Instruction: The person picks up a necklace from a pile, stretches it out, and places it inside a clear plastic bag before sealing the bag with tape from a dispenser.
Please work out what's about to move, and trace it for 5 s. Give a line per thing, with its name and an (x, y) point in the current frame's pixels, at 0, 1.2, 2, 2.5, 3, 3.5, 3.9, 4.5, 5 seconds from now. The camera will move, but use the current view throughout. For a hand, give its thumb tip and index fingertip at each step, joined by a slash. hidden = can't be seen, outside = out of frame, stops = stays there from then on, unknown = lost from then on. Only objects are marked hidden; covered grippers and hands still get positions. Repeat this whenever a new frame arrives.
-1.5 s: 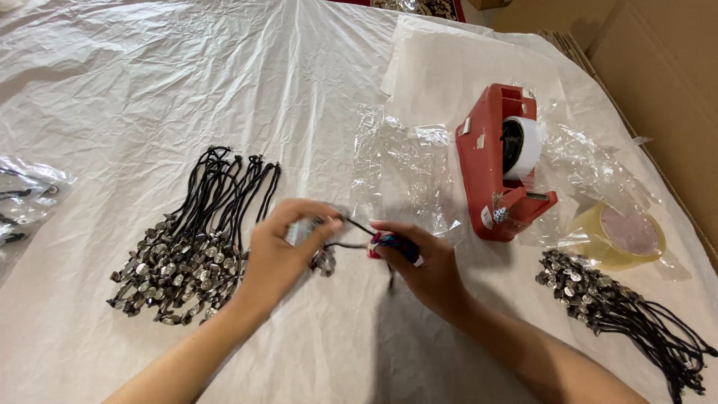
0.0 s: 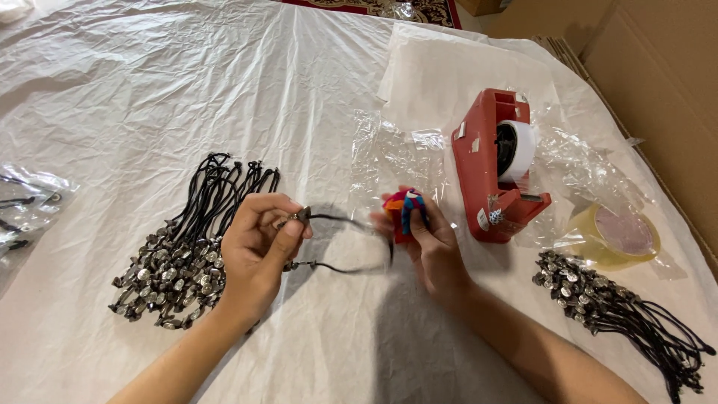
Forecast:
black cord necklace with silver beads: (301, 238) (290, 233) (297, 238) (298, 234) (318, 242) (306, 236) (303, 240) (310, 215) (301, 178)
small blue and pink patterned box: (405, 214) (370, 301) (379, 287) (394, 267) (402, 255) (409, 242) (407, 262) (439, 165) (426, 104)
left hand: (298, 223)/(296, 207) (268, 187)/(259, 180) (278, 192)/(270, 181) (270, 191)/(264, 181) (348, 243)/(338, 196) (353, 253)/(365, 239) (366, 286)/(368, 234) (310, 232)/(315, 201) (290, 213)/(289, 208)
right hand: (416, 210)/(404, 189) (373, 318)/(336, 271) (356, 297)/(355, 305) (388, 239)/(387, 271) (399, 236)/(387, 256) (414, 224)/(388, 218) (377, 253)/(372, 245) (399, 137)/(396, 144) (368, 57)/(374, 66)

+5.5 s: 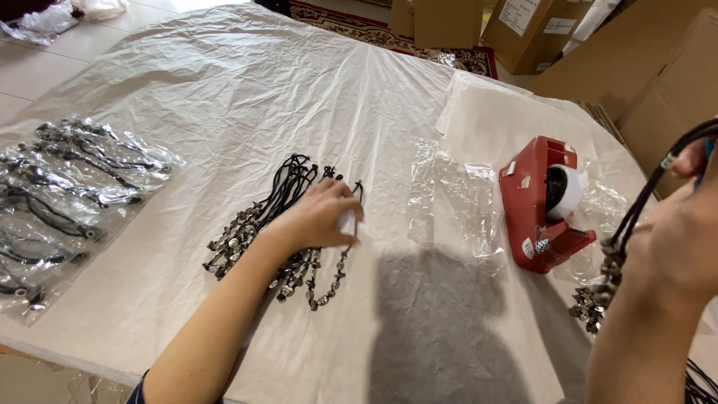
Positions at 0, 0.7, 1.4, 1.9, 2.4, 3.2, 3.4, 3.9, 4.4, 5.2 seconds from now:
black cord necklace with silver beads: (619, 238) (483, 241) (338, 264) (316, 260) (330, 231) (326, 257) stops
small blue and pink patterned box: (710, 151) (586, 198) (412, 198) (379, 164) (385, 154) (642, 239) (700, 281) (621, 245) (626, 252) (635, 266)
narrow clear plastic bag: (422, 193) (422, 193) (422, 193) (422, 193) (422, 193) (422, 193) (422, 193) (422, 193) (422, 193) (388, 246)
left hand: (355, 247)/(361, 224) (321, 244)/(328, 227) (323, 265)/(327, 237) (327, 244)/(328, 235) (330, 199)/(325, 189) (344, 214)/(339, 207) (344, 215)/(340, 206) (353, 218)/(354, 210) (413, 248)/(415, 231) (395, 235)/(392, 222)
right hand: (709, 158)/(698, 174) (535, 150)/(534, 160) (367, 192)/(360, 194) (338, 165)/(338, 163) (361, 155)/(372, 139) (631, 253)/(642, 227) (686, 286)/(690, 273) (614, 258)/(636, 239) (595, 244)/(593, 233) (426, 340)/(416, 309)

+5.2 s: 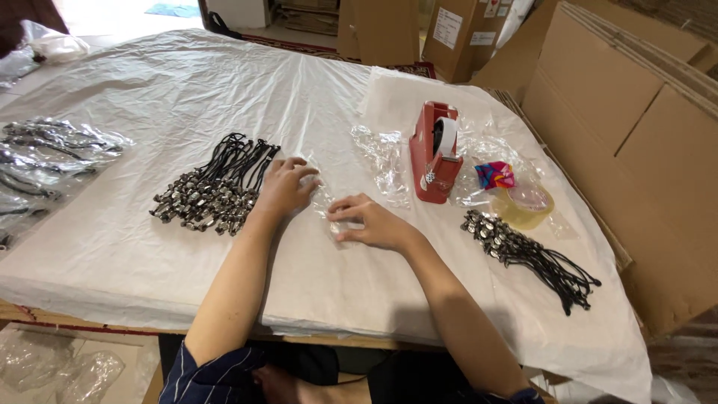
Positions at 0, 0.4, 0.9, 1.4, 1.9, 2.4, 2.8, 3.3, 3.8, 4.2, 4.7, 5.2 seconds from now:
narrow clear plastic bag: (321, 200) (327, 204) (347, 180) (342, 178) (342, 175) (342, 179) (341, 180) (340, 178) (337, 172) (337, 167) (302, 164) (317, 176)
left hand: (318, 182)/(317, 174) (323, 182)/(318, 164) (342, 179)/(342, 165) (349, 185)/(344, 182) (349, 184)/(343, 180) (348, 185)/(341, 182) (347, 189)/(342, 185) (350, 189)/(343, 185) (354, 192)/(353, 164) (351, 186)/(351, 172) (345, 186)/(350, 179) (367, 204)/(369, 198)
right hand: (335, 241)/(328, 222) (340, 240)/(340, 232) (364, 185)/(373, 165) (364, 175)/(374, 157) (377, 166)/(378, 161) (358, 188)/(366, 176) (360, 199)/(360, 191) (372, 194)/(365, 197) (378, 190)/(362, 186) (381, 183)/(363, 178) (333, 186)/(321, 181) (242, 217)/(238, 212)

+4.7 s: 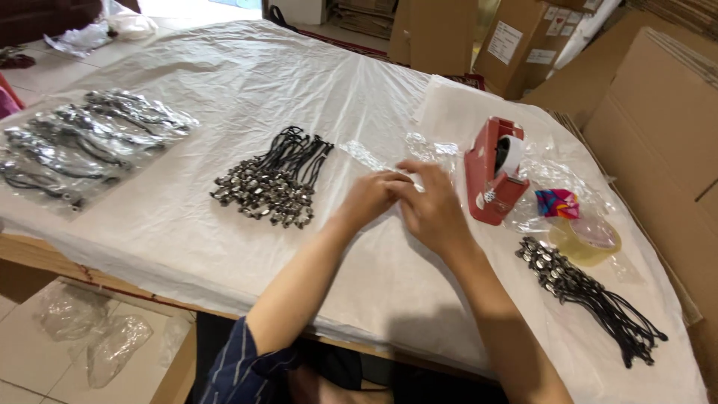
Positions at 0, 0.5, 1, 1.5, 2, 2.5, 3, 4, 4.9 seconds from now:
black cord necklace with silver beads: (307, 186) (310, 194) (311, 163) (454, 134) (398, 173) (389, 139) (363, 151) (360, 176) (461, 230)
narrow clear plastic bag: (379, 167) (372, 178) (372, 181) (383, 186) (414, 188) stops
left hand: (402, 193)/(409, 186) (415, 213)/(418, 208) (411, 214)/(406, 206) (403, 179)/(404, 178) (384, 151)/(389, 160) (416, 83)/(418, 88) (330, 108)/(330, 109) (324, 129)/(325, 121) (390, 171)/(396, 160)
right hand: (401, 193)/(390, 186) (299, 211)/(296, 205) (320, 134)/(324, 123) (472, 87)/(492, 83) (416, 150)/(418, 129) (378, 205)/(381, 191) (417, 191)/(422, 183) (419, 228)/(419, 231) (448, 179)/(445, 173)

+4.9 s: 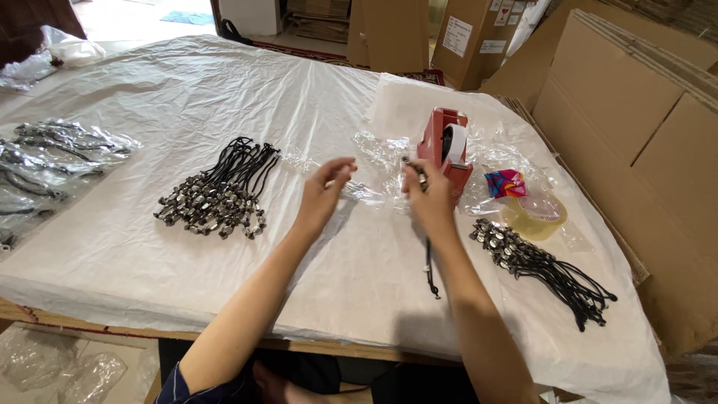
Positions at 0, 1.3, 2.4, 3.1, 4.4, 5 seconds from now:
black cord necklace with silver beads: (425, 219) (392, 201) (378, 204) (393, 199) (388, 201) (382, 203)
narrow clear plastic bag: (339, 183) (348, 184) (341, 163) (334, 172) (334, 166) (319, 170)
left hand: (350, 170)/(355, 160) (350, 203)/(357, 185) (364, 194)/(361, 186) (364, 190)/(369, 188) (363, 212)/(374, 213) (362, 200)/(366, 184)
right hand: (404, 172)/(401, 167) (373, 200)/(373, 195) (370, 202)/(364, 198) (386, 196)/(381, 191) (379, 206)/(375, 194) (378, 203)/(375, 200)

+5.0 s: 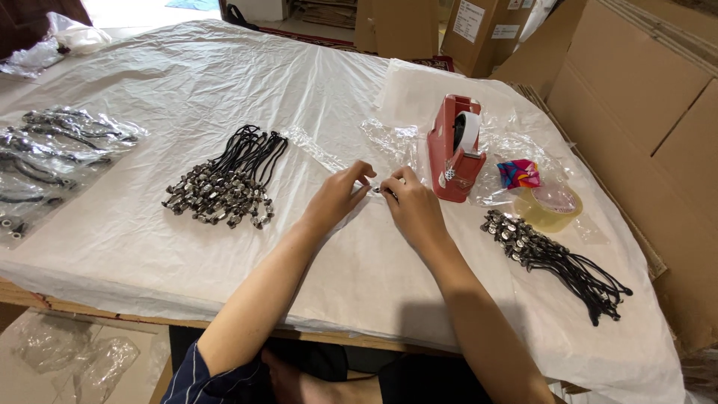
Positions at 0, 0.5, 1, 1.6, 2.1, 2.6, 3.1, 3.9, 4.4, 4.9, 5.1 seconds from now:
black cord necklace with silver beads: (389, 194) (387, 197) (386, 197) (383, 193) (384, 191) (377, 192) (388, 199) (382, 178) stops
narrow clear plastic bag: (325, 160) (301, 177) (296, 180) (295, 177) (298, 178) (303, 175) (299, 172) (293, 169) (303, 176) stops
left hand: (370, 191)/(374, 174) (377, 202)/(382, 180) (369, 211)/(372, 194) (355, 198)/(370, 181) (365, 194)/(373, 177) (368, 198)/(377, 182) (367, 182)/(375, 171) (361, 173)/(366, 164) (374, 185)/(376, 174) stops
right hand: (385, 194)/(383, 191) (384, 201)/(385, 193) (388, 202)/(383, 193) (380, 194)/(377, 189) (381, 190)/(378, 187) (377, 191)/(374, 190) (376, 191)/(379, 172) (390, 187)/(384, 174) (401, 175)/(396, 169) (391, 180)/(392, 171) (405, 175)/(397, 168)

